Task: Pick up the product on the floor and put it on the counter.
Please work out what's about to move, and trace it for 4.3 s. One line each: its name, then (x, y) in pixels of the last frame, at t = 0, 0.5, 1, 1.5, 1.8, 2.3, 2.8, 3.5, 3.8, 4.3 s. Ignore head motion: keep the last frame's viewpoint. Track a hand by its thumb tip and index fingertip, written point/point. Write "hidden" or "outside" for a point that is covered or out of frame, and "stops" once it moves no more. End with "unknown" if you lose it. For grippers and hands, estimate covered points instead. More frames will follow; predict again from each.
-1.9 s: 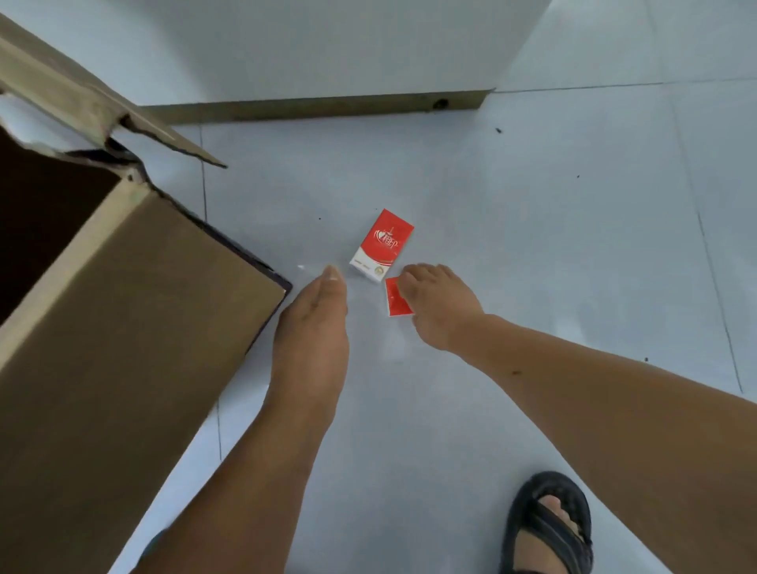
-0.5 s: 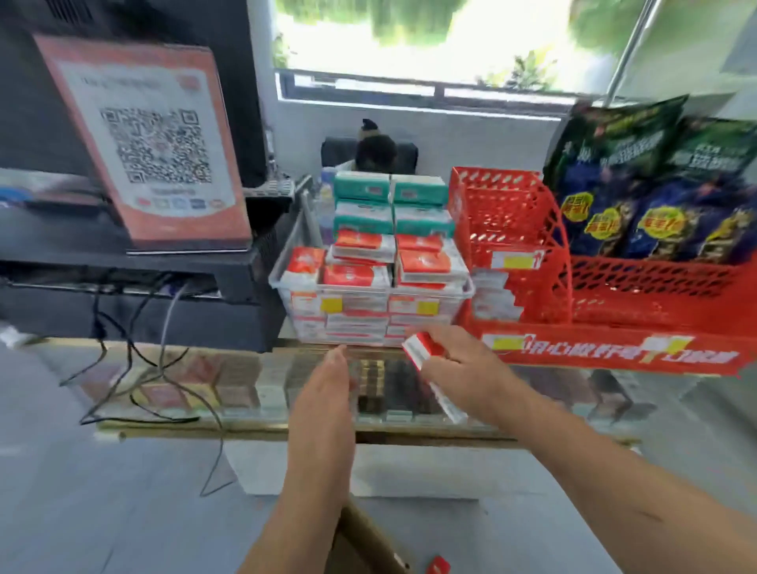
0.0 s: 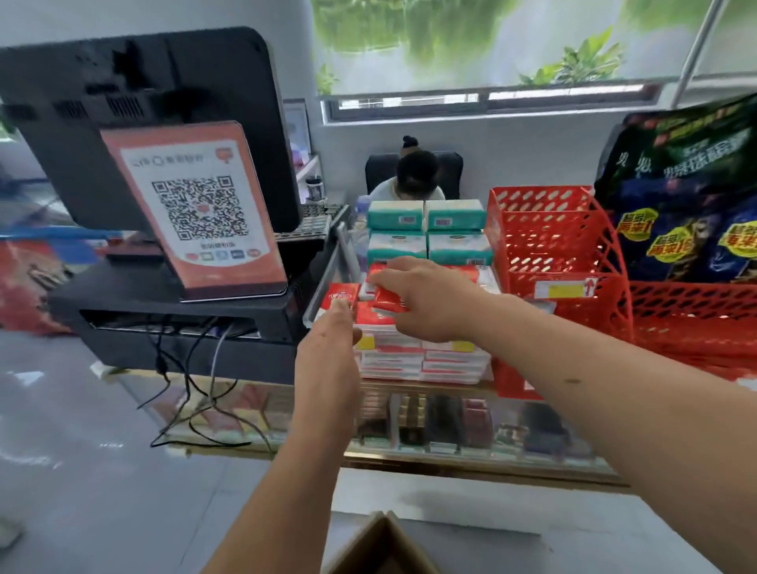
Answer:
red and white tissue pack: (392, 297) (376, 306) (387, 302) (396, 303) stops
red and white tissue pack: outside outside outside outside outside outside outside outside outside (534, 571)
left hand: (335, 299)/(371, 313) (318, 278)/(348, 290) (328, 275)/(354, 283) (424, 375)/(453, 383) (486, 500)/(497, 501) (492, 573)/outside outside outside outside (480, 539)/(485, 524)
right hand: (393, 316)/(370, 286) (382, 314)/(362, 291) (392, 313)/(380, 297) (477, 416)/(462, 396) (569, 543)/(548, 522) outside outside outside outside outside/(526, 538)

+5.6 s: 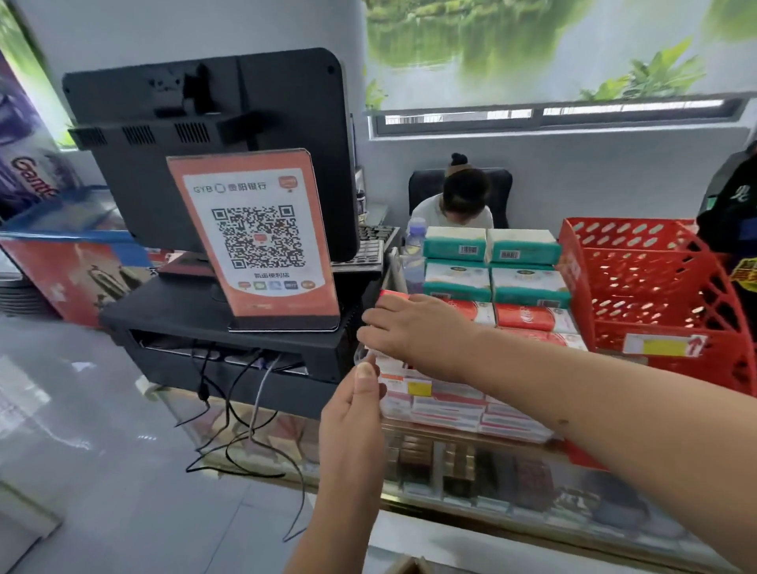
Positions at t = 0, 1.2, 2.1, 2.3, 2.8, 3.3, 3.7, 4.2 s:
red and white tissue pack: (394, 301) hidden (399, 336) stops
left hand: (361, 364)/(395, 360) (440, 228)/(457, 239) (437, 229)/(447, 243) (436, 225)/(457, 243) (440, 232)/(462, 253) (443, 220)/(460, 249) (423, 212)/(442, 245) (420, 220)/(445, 246)
right hand: (391, 341)/(363, 335) (518, 285)/(513, 270) (515, 244)/(516, 245) (516, 250)/(517, 247) (511, 287)/(510, 269) (413, 328)/(424, 347) (406, 335)/(425, 350) (410, 345)/(420, 342)

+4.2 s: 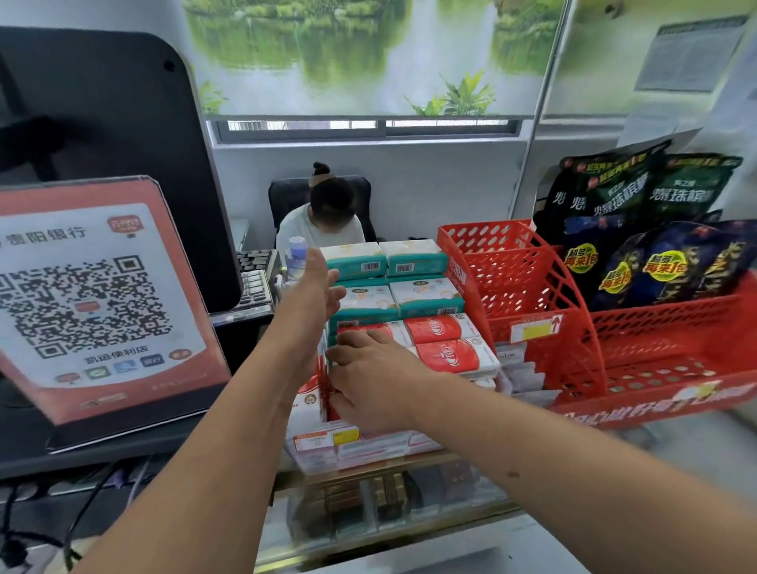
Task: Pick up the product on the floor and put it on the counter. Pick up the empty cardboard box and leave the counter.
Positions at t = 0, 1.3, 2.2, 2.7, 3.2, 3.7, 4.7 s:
left hand: (314, 248)/(342, 271) (287, 326)/(303, 323) (274, 423)/(315, 415) outside outside outside outside
right hand: (327, 391)/(334, 381) (444, 373)/(448, 330) (451, 507)/(449, 458) outside outside outside outside

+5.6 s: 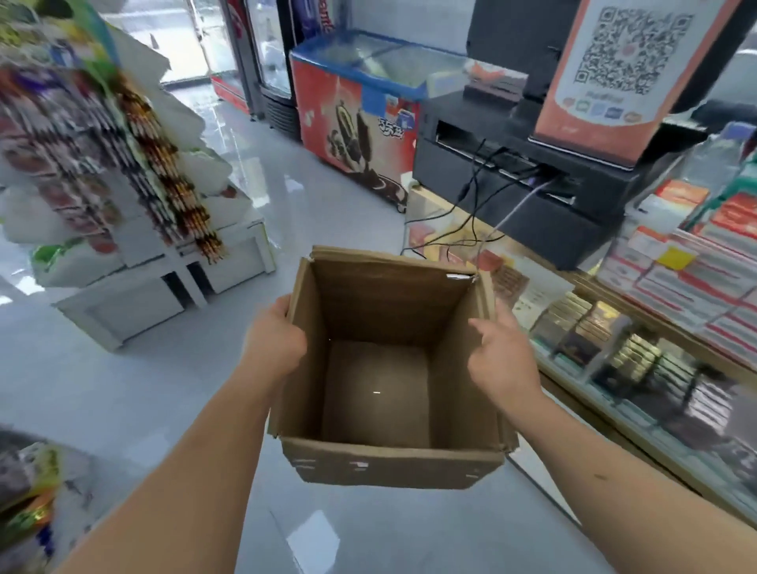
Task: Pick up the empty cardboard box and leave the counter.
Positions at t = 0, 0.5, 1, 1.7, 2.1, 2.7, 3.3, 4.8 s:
left hand: (291, 338)/(307, 308) (151, 356)/(150, 318) outside unknown
right hand: (482, 351)/(469, 317) (374, 287)/(354, 258) (190, 418)/(135, 412) unknown

